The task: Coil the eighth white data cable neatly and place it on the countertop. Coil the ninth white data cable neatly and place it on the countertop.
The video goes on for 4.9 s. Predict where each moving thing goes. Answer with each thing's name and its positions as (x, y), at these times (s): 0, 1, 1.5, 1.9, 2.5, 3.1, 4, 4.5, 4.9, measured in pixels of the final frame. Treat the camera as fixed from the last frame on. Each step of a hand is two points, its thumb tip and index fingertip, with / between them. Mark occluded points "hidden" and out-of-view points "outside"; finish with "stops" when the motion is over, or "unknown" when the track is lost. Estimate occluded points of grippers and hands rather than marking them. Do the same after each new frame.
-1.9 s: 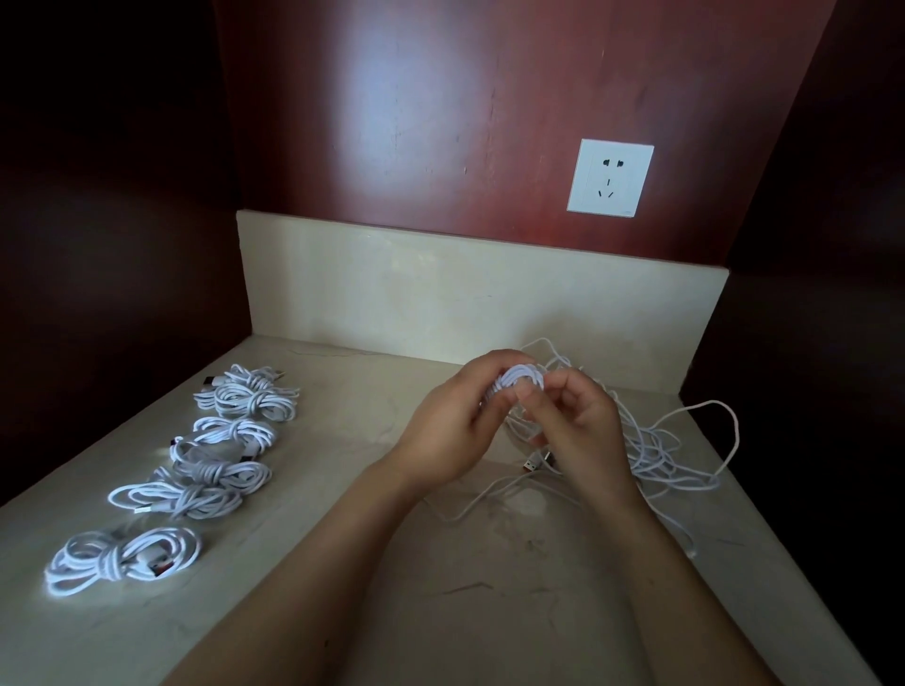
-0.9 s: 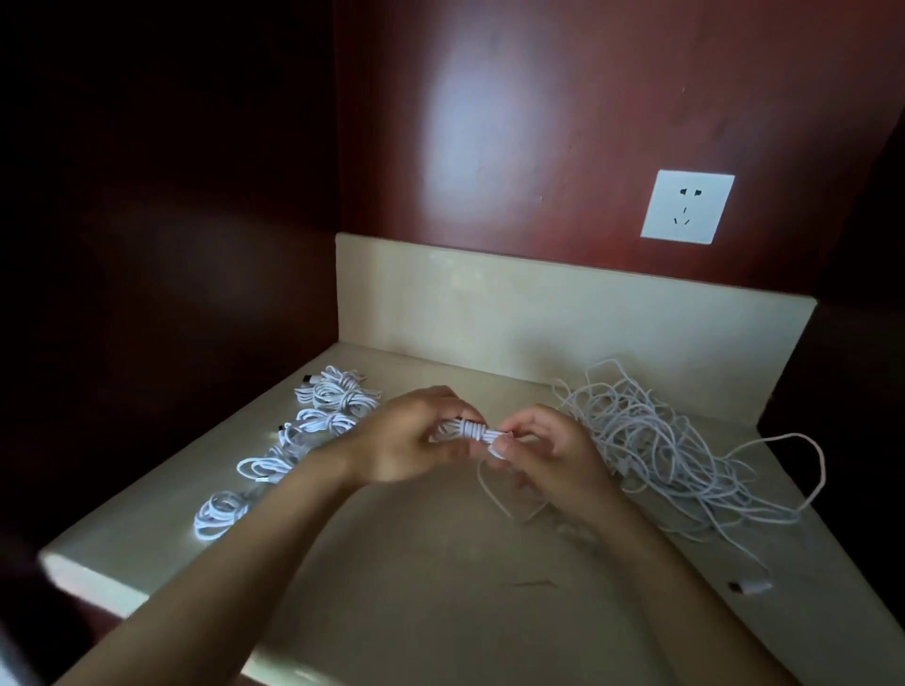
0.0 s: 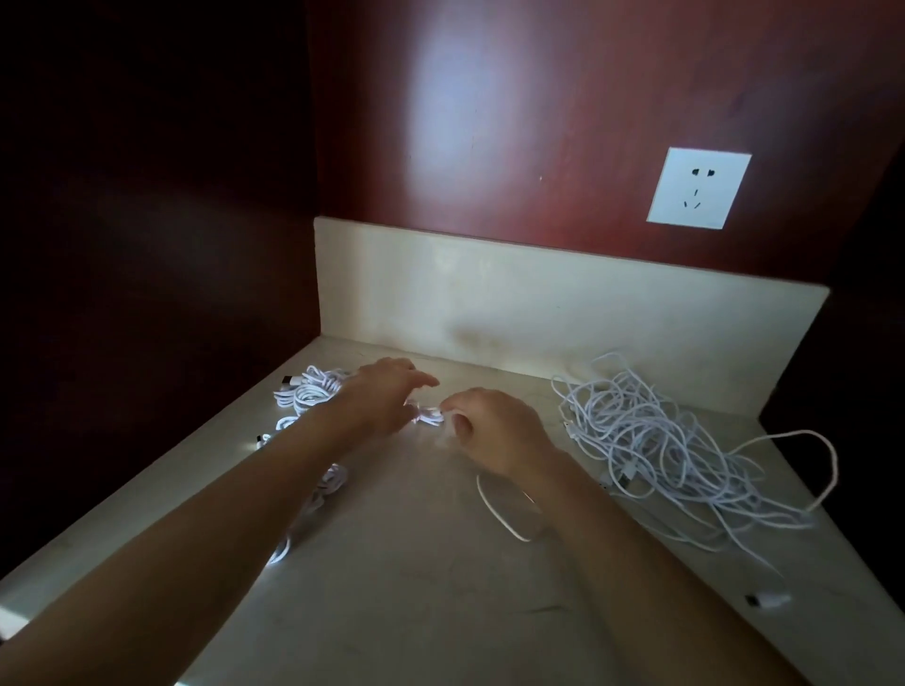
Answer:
white data cable: (427, 416) (469, 455) stops
white data cable: hidden (615, 466) (553, 406) (547, 388) (580, 448) (573, 431) (509, 402) (467, 417) (480, 437)
left hand: (422, 402)/(439, 378) (606, 452)/(600, 447) (535, 383)/(544, 386) (494, 370)/(502, 370) (592, 426)/(590, 470) (582, 430)/(583, 456) (488, 352)/(478, 314) (395, 345)/(445, 348) (410, 340)/(440, 368)
right hand: (459, 414)/(438, 407) (627, 499)/(615, 441) (563, 417)/(553, 417) (581, 426)/(588, 455) (601, 418)/(590, 405) (589, 429)/(575, 402) (558, 445)/(551, 461) (568, 453)/(572, 471) (534, 462)/(541, 479)

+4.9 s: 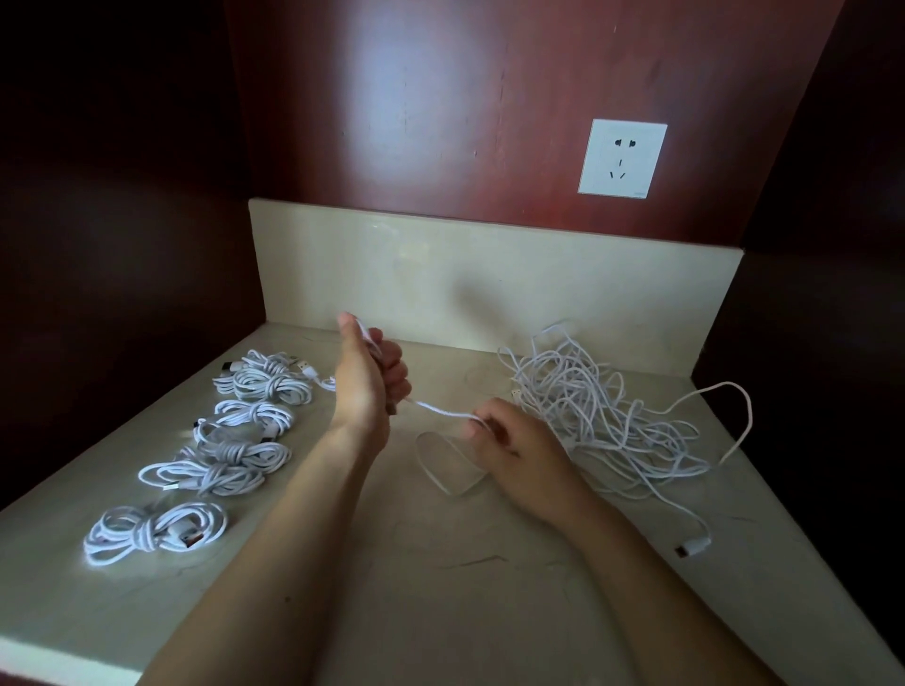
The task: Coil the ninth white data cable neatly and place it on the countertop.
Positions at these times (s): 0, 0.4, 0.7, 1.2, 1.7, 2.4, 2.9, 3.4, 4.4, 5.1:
white data cable: (417, 403) (459, 418) (471, 410) (476, 369) (436, 385) (413, 424) (478, 426) (467, 387) (454, 433) (454, 369)
left hand: (344, 314)/(375, 339) (454, 358)/(470, 400) (488, 412)/(494, 429) (477, 353)/(496, 400) (410, 324)/(438, 354) (362, 331)/(372, 361) (491, 362)/(498, 439) (479, 351)/(487, 418) (454, 346)/(458, 403) (463, 344)/(496, 385)
right hand: (468, 422)/(478, 440) (498, 386)/(488, 391) (508, 387)/(507, 387) (513, 389)/(508, 384) (478, 418)/(468, 410) (478, 409)/(477, 420) (505, 384)/(517, 395) (525, 383)/(505, 376) (489, 397)/(488, 412) (516, 388)/(502, 384)

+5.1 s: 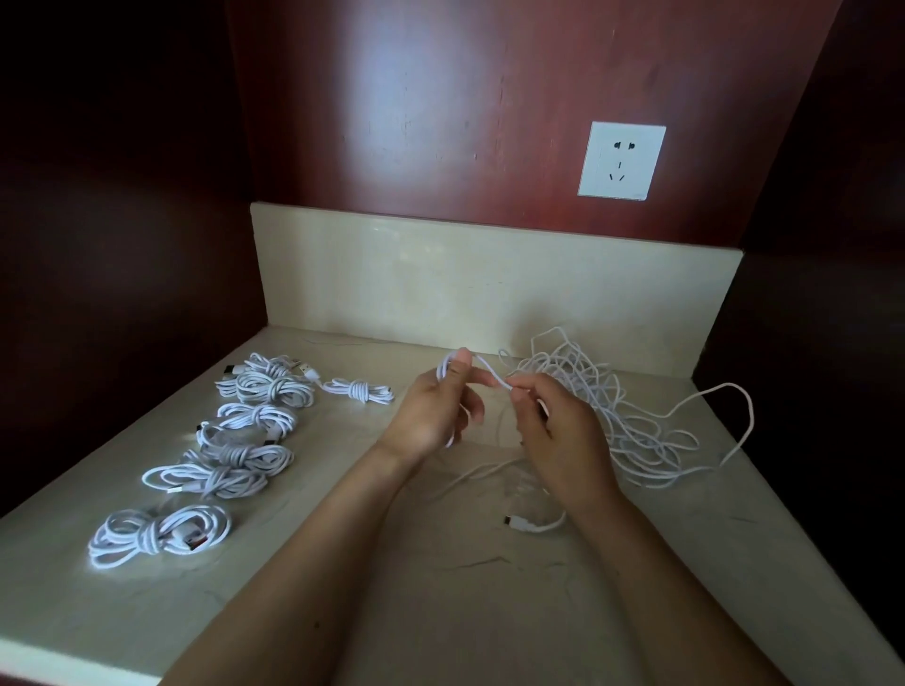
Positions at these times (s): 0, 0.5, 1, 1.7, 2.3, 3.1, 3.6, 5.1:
white data cable: (455, 371) (398, 389) (391, 389) (455, 451) (430, 363) (383, 381) (426, 408) (422, 383)
left hand: (464, 346)/(497, 387) (368, 324)/(391, 353) (349, 327)/(375, 352) (514, 402)/(480, 441) (435, 317)/(453, 363) (336, 331)/(363, 358) (422, 342)/(426, 378) (404, 323)/(425, 354)
right hand: (518, 389)/(503, 386) (518, 424)/(501, 418) (458, 432)/(481, 453) (508, 399)/(507, 397) (528, 414)/(509, 406) (474, 434)/(481, 443) (515, 387)/(510, 396) (521, 421)/(537, 425)

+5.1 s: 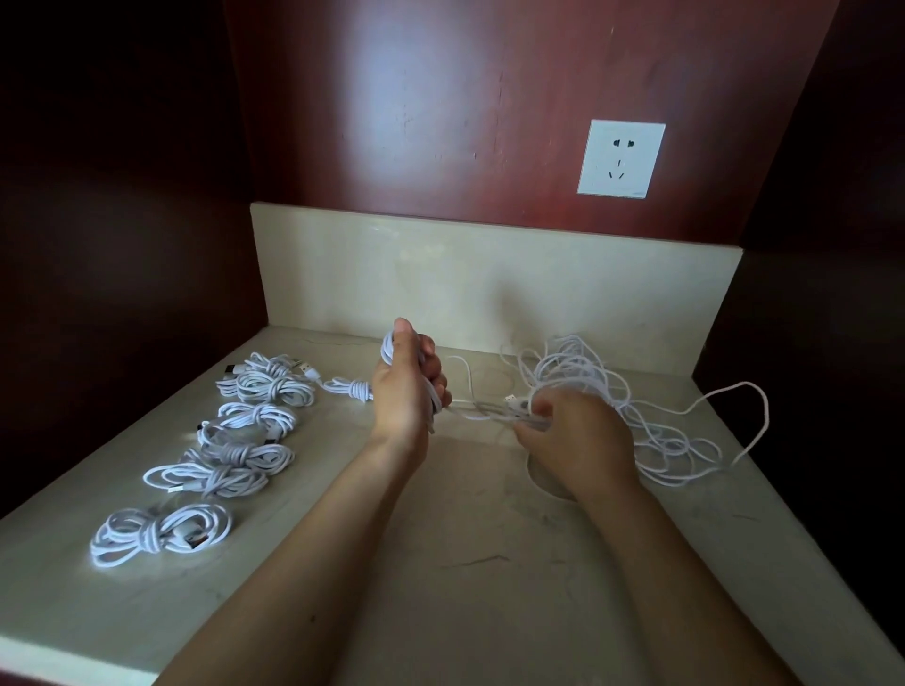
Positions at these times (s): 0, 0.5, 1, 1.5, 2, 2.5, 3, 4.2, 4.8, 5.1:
white data cable: (421, 382) (396, 375) (459, 435) (463, 445) (444, 360) (445, 389) (457, 410) (465, 410) (497, 424) (504, 418)
tangled pile of white cables: (622, 410) (622, 410) (622, 410) (622, 410) (622, 410) (616, 424) (659, 425) (645, 419) stops
left hand: (404, 322)/(425, 353) (365, 321)/(392, 349) (491, 373)/(483, 432) (512, 389)/(492, 437) (458, 327)/(492, 352) (440, 332)/(480, 362) (475, 353)/(512, 387) (503, 387)/(503, 419) (494, 453)/(523, 428) (513, 424)/(504, 415)
right hand: (521, 420)/(537, 424) (482, 431)/(499, 448) (501, 392)/(502, 402) (520, 391)/(501, 389) (505, 407)/(503, 405) (487, 444)/(510, 392) (561, 415)/(569, 392) (504, 394)/(507, 376) (486, 422)/(501, 434) (480, 391)/(520, 431)

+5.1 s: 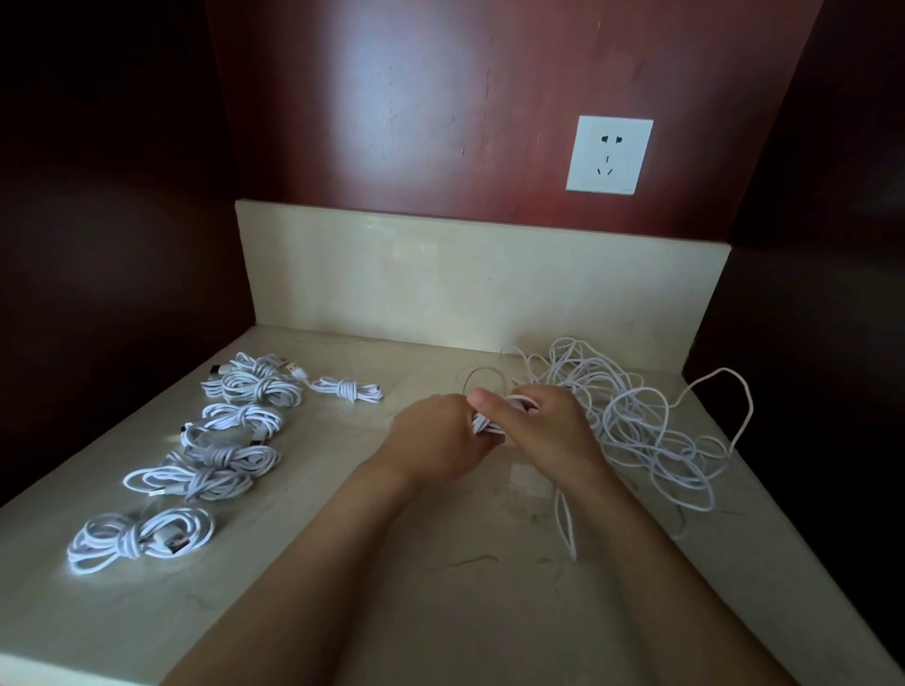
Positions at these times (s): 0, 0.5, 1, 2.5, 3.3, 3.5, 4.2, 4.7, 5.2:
white data cable: (492, 417) (509, 410) (503, 409) (469, 410) (473, 385) (463, 394) (470, 381) (487, 421) (493, 395)
left hand: (502, 422)/(493, 414) (519, 423)/(500, 432) (506, 352)/(476, 422) (479, 370)/(459, 399) (453, 342)/(442, 385) (453, 354)/(434, 392) (443, 331)/(442, 374) (478, 372)/(450, 404) (465, 338)/(469, 378)
right hand: (467, 390)/(508, 430) (516, 362)/(526, 407) (506, 355)/(505, 404) (487, 397)/(479, 425) (453, 418)/(453, 450) (443, 420)/(471, 451) (451, 419)/(435, 445) (511, 367)/(488, 384) (496, 398)/(483, 410)

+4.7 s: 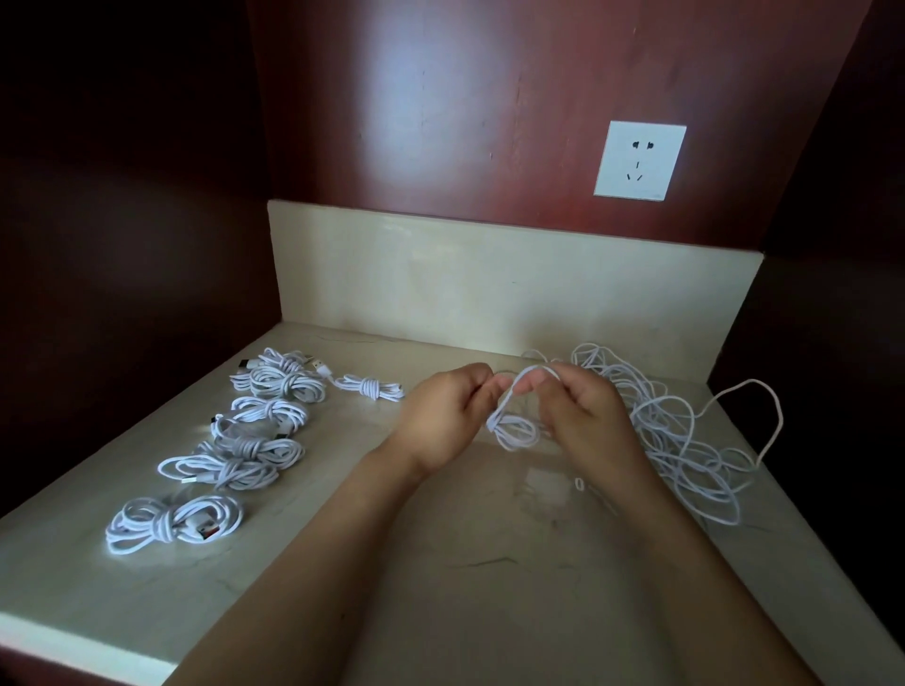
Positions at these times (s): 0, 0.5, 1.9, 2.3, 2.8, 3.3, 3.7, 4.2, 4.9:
white data cable: (511, 424) (518, 398) (528, 397) (525, 397) (507, 360) (513, 403) (528, 377) (520, 363) (528, 386)
left hand: (502, 375)/(474, 406) (491, 340)/(495, 380) (517, 374)/(518, 380) (511, 382)/(516, 382) (486, 345)/(488, 351) (499, 386)/(507, 391) (509, 363)/(515, 369) (501, 357)/(501, 359) (522, 383)/(525, 384)
right hand: (537, 371)/(513, 387) (519, 402)/(506, 413) (540, 374)/(542, 381) (537, 375)/(538, 376) (503, 398)/(484, 412) (529, 378)/(532, 388) (548, 384)/(548, 371) (540, 364)/(534, 371) (529, 382)/(521, 390)

